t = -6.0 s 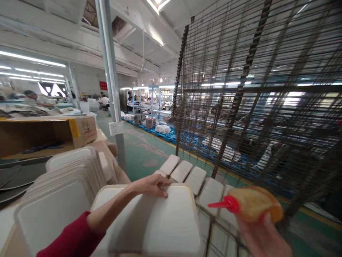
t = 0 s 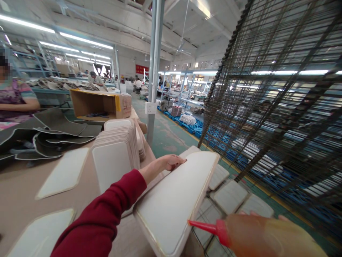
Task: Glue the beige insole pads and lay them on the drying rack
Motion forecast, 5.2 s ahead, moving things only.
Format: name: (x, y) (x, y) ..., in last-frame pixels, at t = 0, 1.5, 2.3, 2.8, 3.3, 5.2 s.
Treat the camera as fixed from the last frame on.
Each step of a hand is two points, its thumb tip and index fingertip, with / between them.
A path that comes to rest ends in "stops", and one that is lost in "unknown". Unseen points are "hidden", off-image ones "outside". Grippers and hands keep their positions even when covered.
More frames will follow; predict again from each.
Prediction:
glue squeeze bottle with red nozzle: (262, 238) hidden (268, 209) (250, 205) (246, 204) hidden
beige rounded rectangular insole pad: (176, 200) hidden (200, 176) (202, 180) (205, 177) (190, 177)

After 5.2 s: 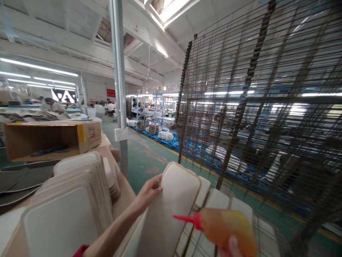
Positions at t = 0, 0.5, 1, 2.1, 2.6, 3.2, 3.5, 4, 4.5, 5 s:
glue squeeze bottle with red nozzle: hidden (236, 226) (232, 223) (227, 220) (223, 218) (218, 227) (218, 201) (217, 183) (210, 183) (219, 190)
beige rounded rectangular insole pad: (167, 214) (175, 214) (174, 213) (174, 217) (175, 219) (169, 214) (169, 218) stops
left hand: (164, 191)/(170, 178) (165, 199)/(163, 183) (163, 202)/(162, 187) (163, 206)/(164, 192) (164, 210)/(166, 194) (164, 194)/(164, 180) (163, 186)/(165, 172) (163, 182)/(166, 171) (165, 181)/(169, 171) (166, 181)/(169, 171)

